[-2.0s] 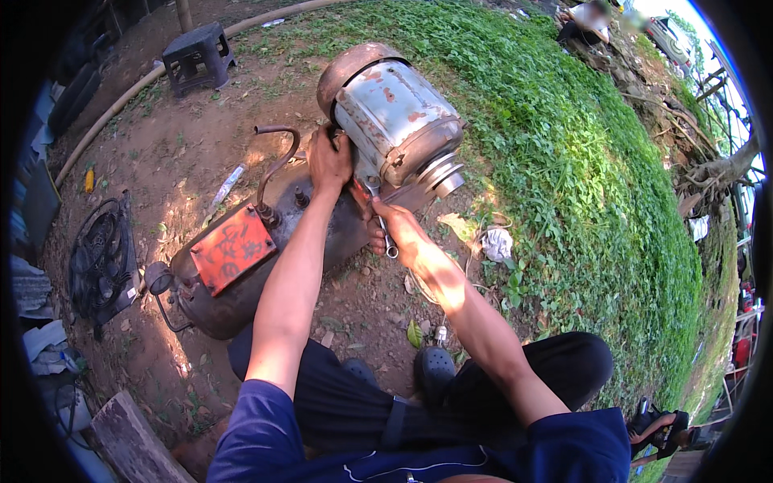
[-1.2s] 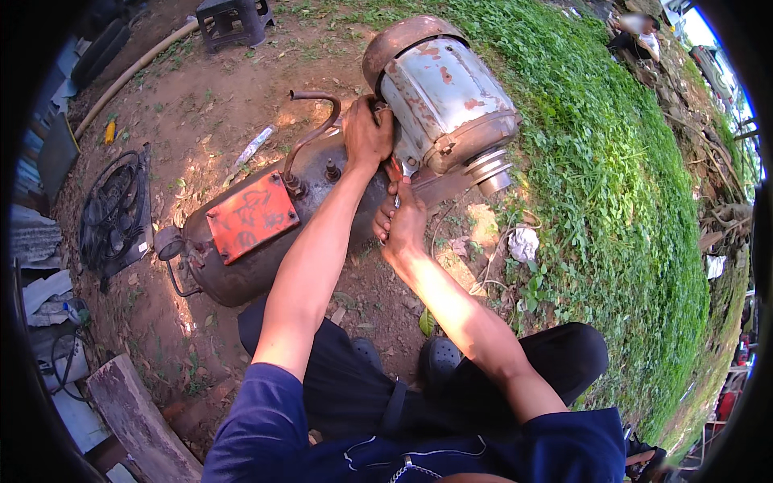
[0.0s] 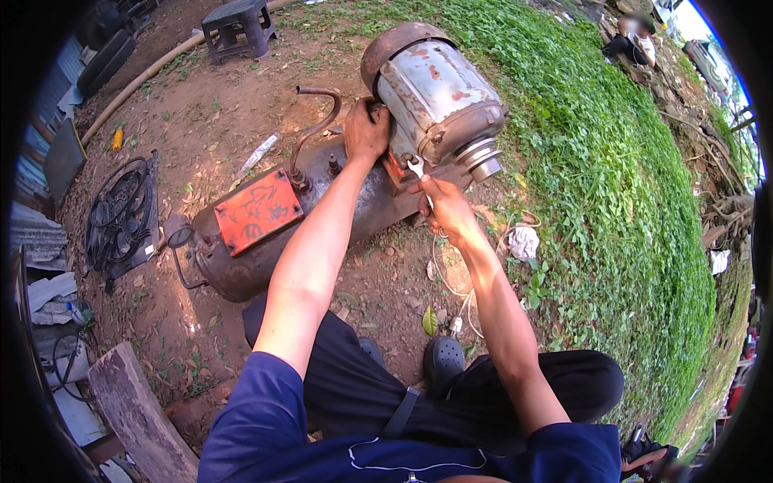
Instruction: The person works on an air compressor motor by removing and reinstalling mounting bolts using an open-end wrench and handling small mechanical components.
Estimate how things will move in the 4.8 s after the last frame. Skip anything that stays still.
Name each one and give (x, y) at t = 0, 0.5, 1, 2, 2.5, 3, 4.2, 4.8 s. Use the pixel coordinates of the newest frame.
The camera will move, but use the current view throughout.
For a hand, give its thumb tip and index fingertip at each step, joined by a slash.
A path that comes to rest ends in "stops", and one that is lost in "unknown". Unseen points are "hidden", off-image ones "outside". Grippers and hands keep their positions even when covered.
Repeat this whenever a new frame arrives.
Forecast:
silver open-end wrench: (425, 190) (417, 193) (413, 193) (409, 213) (417, 207) (420, 182) (410, 197) (409, 198)
left hand: (384, 107)/(372, 100) (384, 108)/(371, 101) (384, 112)/(373, 104) (371, 99)/(366, 95) (370, 105)/(365, 100) (371, 104)/(368, 102) (374, 106)/(370, 106) (363, 101)/(368, 103)
right hand: (426, 178)/(412, 194) (416, 173)/(403, 187) (419, 178)/(407, 196) (414, 194)/(403, 212) (420, 206)/(404, 220) (425, 184)/(426, 188) (412, 176)/(405, 197) (411, 183)/(403, 204)

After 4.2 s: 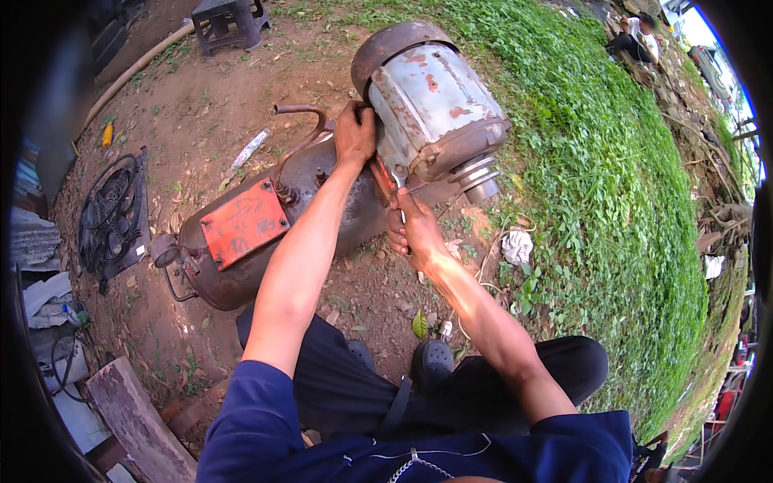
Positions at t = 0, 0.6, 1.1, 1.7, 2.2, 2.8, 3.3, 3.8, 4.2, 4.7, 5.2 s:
silver open-end wrench: (402, 210) (401, 211) (404, 212) (389, 206) (395, 201) (396, 189) (395, 189) (436, 227) (440, 225) (418, 205) (436, 209)
left hand: (367, 107)/(363, 107) (355, 102)/(360, 103) (354, 101)/(359, 106) (349, 96)/(355, 101) (347, 100)/(350, 103) (352, 102)/(352, 108) (355, 102)/(355, 101) (348, 115)/(350, 106) (349, 118)/(357, 108) (357, 123)/(360, 112) (366, 127)/(349, 106)
right hand: (404, 189)/(397, 210) (404, 195)/(394, 217) (410, 191)/(397, 206) (396, 183)/(390, 205) (400, 185)/(389, 207) (398, 187)/(389, 212) (397, 186)/(390, 210) (431, 224)/(422, 243) (434, 224)/(425, 244) (411, 206)/(405, 227) (430, 207)/(422, 225)

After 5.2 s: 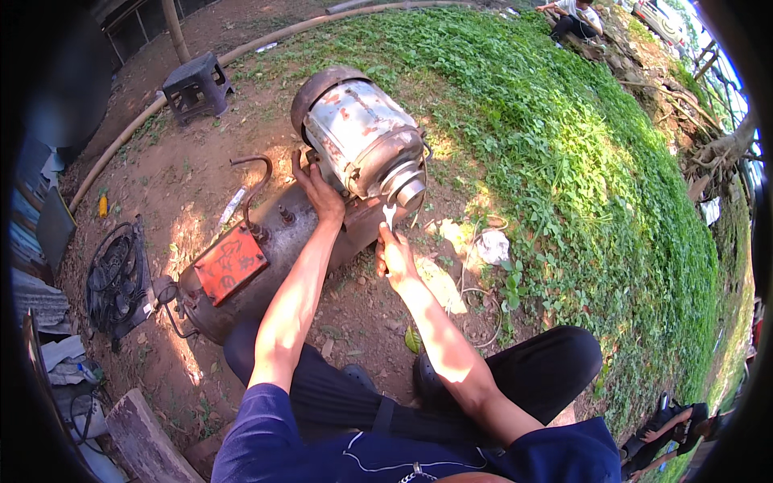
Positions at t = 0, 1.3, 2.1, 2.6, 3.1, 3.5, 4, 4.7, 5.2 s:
silver open-end wrench: (390, 225) (365, 220) (347, 230) (338, 222) (337, 229) (342, 225) (403, 261) (417, 254) (416, 247)
left hand: (312, 167)/(297, 153) (311, 167)/(309, 156) (302, 161)/(296, 156) (300, 164)/(299, 158) (290, 166)/(289, 155) (287, 158)/(294, 151) (289, 140)/(305, 153) (290, 139)/(301, 151) (262, 143)/(281, 140)
right hand: (383, 223)/(381, 242) (370, 225)/(368, 222) (347, 211)/(332, 218) (343, 211)/(329, 219) (346, 207)/(331, 220) (347, 210)/(334, 226) (407, 253)/(395, 265) (423, 243)/(408, 259) (419, 242)/(406, 256)

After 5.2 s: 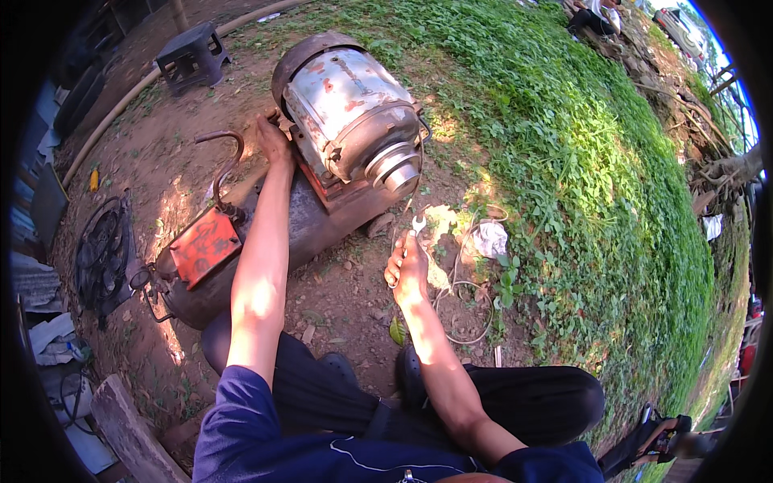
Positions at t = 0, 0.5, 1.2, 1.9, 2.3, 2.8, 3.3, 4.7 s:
silver open-end wrench: (412, 238) (417, 225) (455, 237) (395, 228) (358, 229) (355, 192) (342, 201) (325, 216)
left hand: (256, 115)/(277, 113) (254, 103)/(268, 97) (260, 64)/(276, 22) (323, 96)/(325, 74) (307, 168)/(313, 152) (313, 182)/(310, 158) (328, 192)/(320, 153) (308, 153)/(315, 152)
right hand: (416, 232)/(400, 246) (421, 216)/(405, 227) (465, 222)/(449, 229) (396, 228)/(376, 236) (358, 235)/(354, 235) (355, 194)/(357, 194) (344, 200)/(330, 212) (336, 196)/(312, 204)

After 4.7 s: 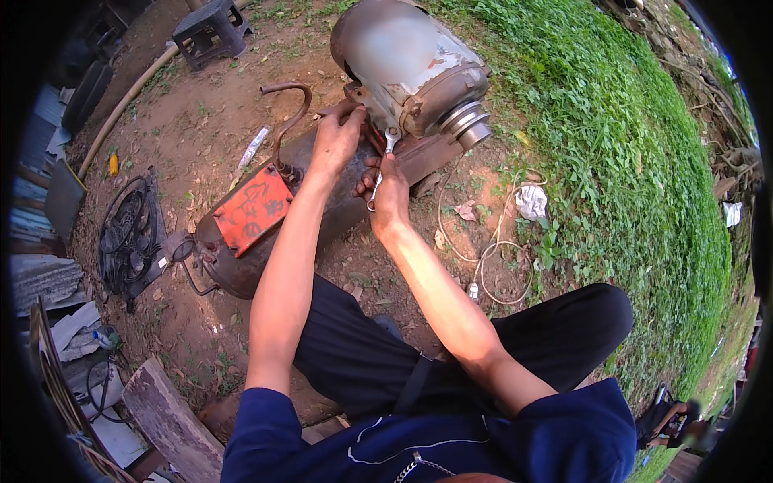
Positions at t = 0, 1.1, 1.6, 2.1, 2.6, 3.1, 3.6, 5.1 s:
silver open-end wrench: (380, 173) (381, 169) (379, 168) (377, 164) (375, 166) (414, 176) (439, 177) (469, 159)
left hand: (362, 109)/(365, 109) (360, 139)/(371, 150) (343, 83)/(342, 74) (350, 76)/(345, 77) (345, 81)/(340, 81) (355, 76)/(349, 78) (359, 91)/(343, 79) (402, 133)/(397, 133)
right hand: (392, 153)/(366, 162) (364, 185)/(386, 140) (388, 161)/(370, 164) (383, 154)/(362, 168) (383, 154)/(361, 170) (419, 168)/(406, 190) (435, 177)/(427, 198) (470, 164)/(449, 174)

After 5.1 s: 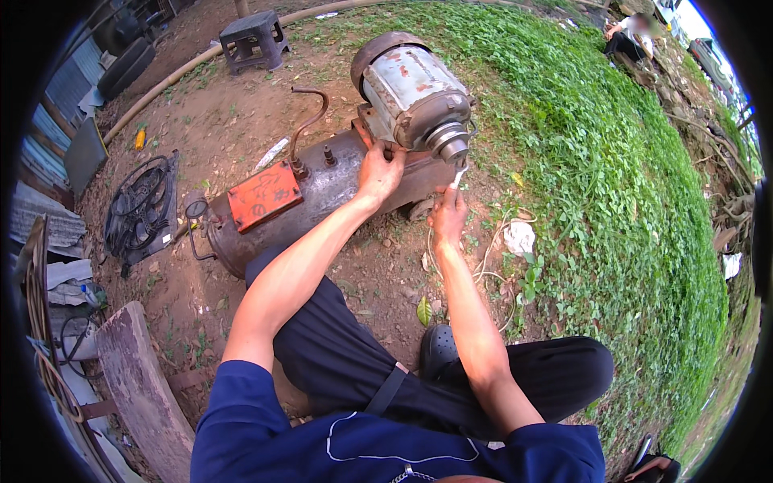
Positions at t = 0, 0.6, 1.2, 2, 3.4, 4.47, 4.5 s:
silver open-end wrench: (457, 181) (481, 219) (502, 255) (636, 139) outside (386, 91) (388, 92)
left hand: (401, 151)/(397, 152) (431, 133)/(447, 152) (487, 150)/(449, 147) (569, 145)/(576, 222) (531, 31)/(532, 48) (416, 254)/(416, 259) (406, 258)/(405, 263)
right hand: (457, 185)/(437, 193) (457, 171)/(445, 189) (502, 252)/(489, 272) (648, 142)/(655, 199) outside (388, 85)/(377, 90) (387, 84)/(376, 89)

